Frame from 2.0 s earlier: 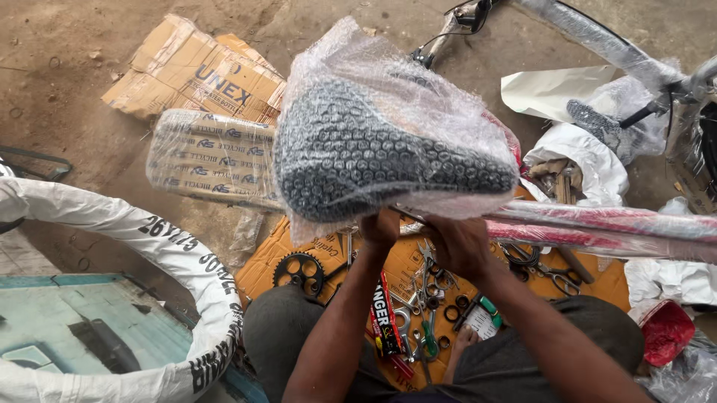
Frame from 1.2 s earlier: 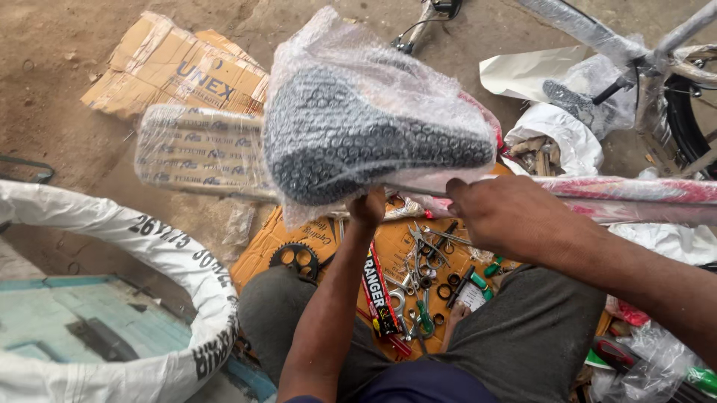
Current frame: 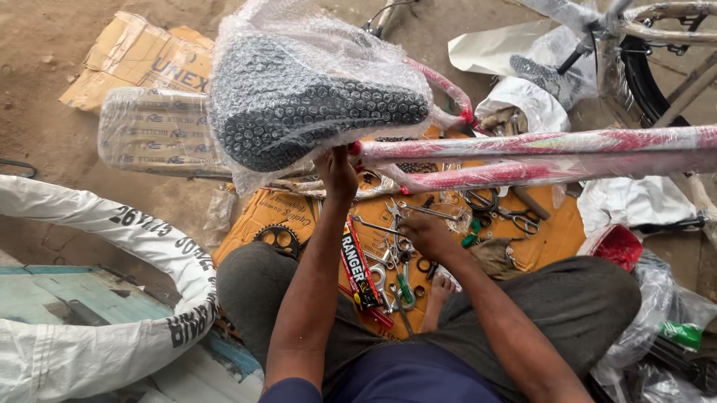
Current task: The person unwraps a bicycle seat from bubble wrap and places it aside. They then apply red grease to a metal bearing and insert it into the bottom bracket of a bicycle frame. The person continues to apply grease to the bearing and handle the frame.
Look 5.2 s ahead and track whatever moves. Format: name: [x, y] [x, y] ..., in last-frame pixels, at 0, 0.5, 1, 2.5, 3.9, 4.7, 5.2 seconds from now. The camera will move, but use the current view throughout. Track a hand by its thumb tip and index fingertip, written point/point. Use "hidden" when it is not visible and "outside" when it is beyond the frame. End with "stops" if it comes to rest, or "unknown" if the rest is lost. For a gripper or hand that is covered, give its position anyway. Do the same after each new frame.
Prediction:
pink plastic-wrapped bicycle frame with saddle and rack: [437, 160] [467, 162] [458, 170] [385, 68] [362, 82] stops
slim steel wrench: [380, 228] [367, 213] stops
small tub of red grease: [614, 251] [614, 251] [614, 251] [614, 251] [614, 251] [619, 255] [435, 191]
left hand: [344, 143]/[353, 156] [347, 139]/[350, 144] [346, 139]/[347, 148] [442, 196]/[425, 179] [537, 248]/[529, 244] [488, 232]/[483, 230] [403, 227]/[400, 224]
right hand: [409, 227]/[409, 224] outside unknown

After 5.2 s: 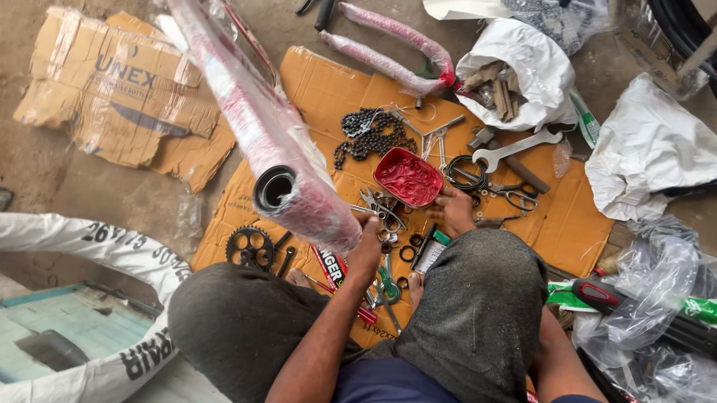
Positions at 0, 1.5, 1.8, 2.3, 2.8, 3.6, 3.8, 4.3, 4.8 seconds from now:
pink plastic-wrapped bicycle frame with saddle and rack: [247, 106] [206, 78] [197, 82] [193, 80] [200, 87] [188, 84] [184, 76] [202, 102] [211, 107]
small tub of red grease: [408, 177] [367, 184] stops
left hand: [377, 221]/[374, 218] [352, 207]/[308, 150] [361, 216]/[312, 162] [373, 234]/[326, 164] [375, 234]/[327, 164] [376, 239]/[328, 166] [378, 237]/[330, 171] [380, 251]/[339, 193] [371, 243]/[331, 182]
right hand: [444, 193]/[441, 187] [445, 172]/[443, 169] [459, 187]/[408, 141] [402, 238]/[351, 180] [390, 207]/[338, 192] [381, 188]/[340, 197] [403, 237]/[351, 213] [480, 181]/[455, 155] [438, 203]/[433, 188]

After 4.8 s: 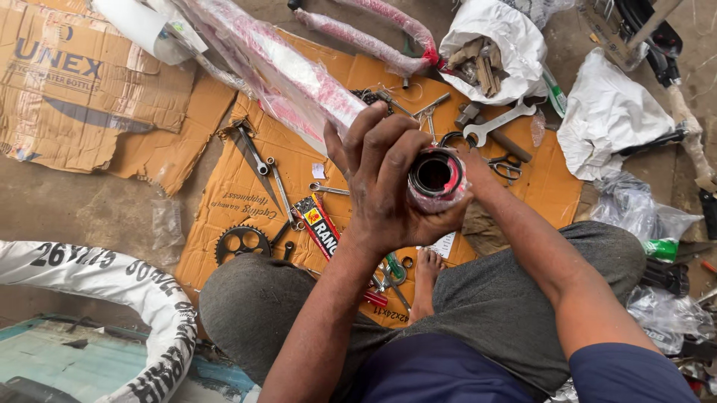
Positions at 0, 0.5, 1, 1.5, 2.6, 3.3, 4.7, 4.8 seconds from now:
pink plastic-wrapped bicycle frame with saddle and rack: [280, 73] [276, 59] [259, 52] [265, 64] [204, 84] [144, 126] [74, 148] [74, 148]
left hand: [468, 193]/[428, 137] [474, 181]/[432, 126] [480, 191]/[442, 144] [489, 195]/[455, 149] [361, 214]/[311, 161] [168, 307]/[132, 251] outside outside
right hand: [442, 176]/[434, 162] [441, 167]/[430, 155] [528, 162]/[496, 125] [523, 214]/[487, 186] [438, 189]/[428, 163] [426, 162]/[409, 150] [237, 253]/[162, 240] [230, 254]/[159, 245]

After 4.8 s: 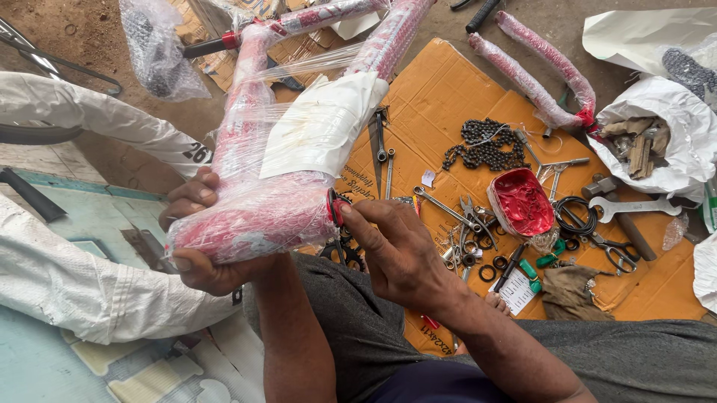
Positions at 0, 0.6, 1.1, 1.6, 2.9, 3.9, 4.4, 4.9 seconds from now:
pink plastic-wrapped bicycle frame with saddle and rack: [291, 101] [292, 106] [294, 104] [299, 113] [367, 129] [362, 106] stops
left hand: [170, 256]/[195, 210] [168, 259]/[194, 213] [180, 256]/[206, 215] [189, 256]/[212, 218] [377, 221]/[383, 216] [457, 275]/[460, 266] [461, 268]/[459, 258] [458, 278]/[458, 271]
right hand: [369, 236]/[343, 206] [352, 259]/[367, 203] [352, 274]/[373, 225] [365, 296]/[386, 202] [670, 278]/[693, 244] [516, 241]/[511, 203] [514, 243]/[511, 230] [577, 259]/[578, 201]

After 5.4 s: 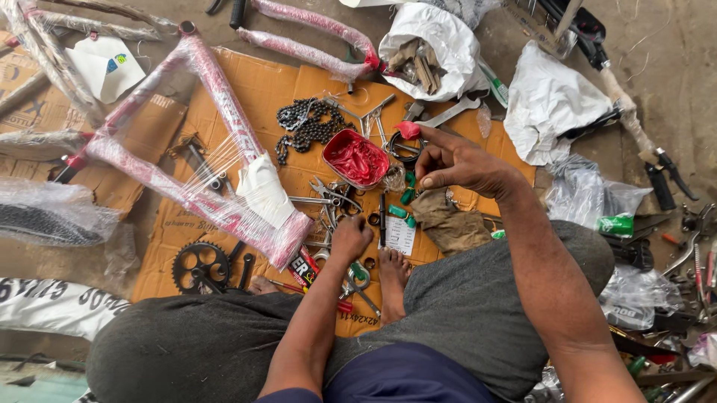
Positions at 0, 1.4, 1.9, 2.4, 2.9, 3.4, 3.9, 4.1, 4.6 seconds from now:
left hand: [370, 231]/[361, 223] [316, 228]/[313, 198] [312, 225]/[309, 193] [310, 225]/[332, 207] [312, 230]/[306, 197] [313, 231]/[312, 205] [309, 229]/[319, 205] [320, 229]/[318, 197] [330, 234]/[321, 211]
right hand: [424, 186]/[407, 128] [366, 234]/[343, 209] [357, 231]/[336, 223] [356, 236]/[334, 227] [372, 251]/[368, 186] [372, 236]/[357, 221] [357, 235]/[338, 215] [362, 253]/[348, 194] [410, 220]/[420, 138]

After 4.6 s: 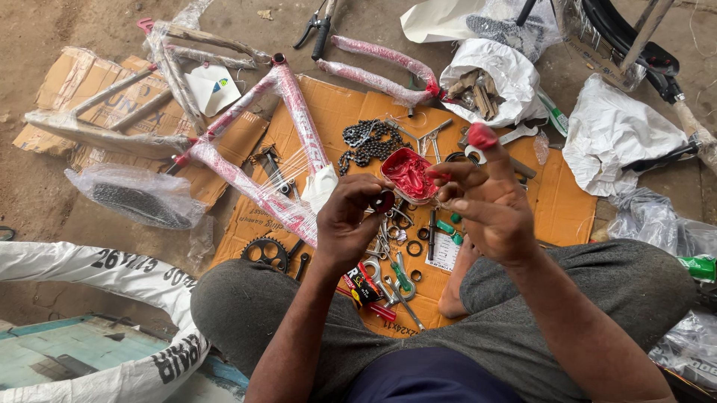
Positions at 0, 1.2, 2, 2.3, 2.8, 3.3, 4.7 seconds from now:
black metal bearing cup: hidden hidden hidden hidden hidden [421, 175] [389, 188]
left hand: [384, 213]/[379, 189] [393, 219]/[387, 205] [419, 240]/[416, 232] [415, 251]/[414, 244] [439, 228]/[439, 222] [408, 175]/[410, 165] [384, 203]/[388, 172]
right hand: [460, 204]/[475, 130] [452, 240]/[449, 178] [450, 188]/[463, 138] [455, 191]/[467, 144] [441, 210]/[450, 157] [448, 210]/[483, 142] [410, 228]/[408, 186]

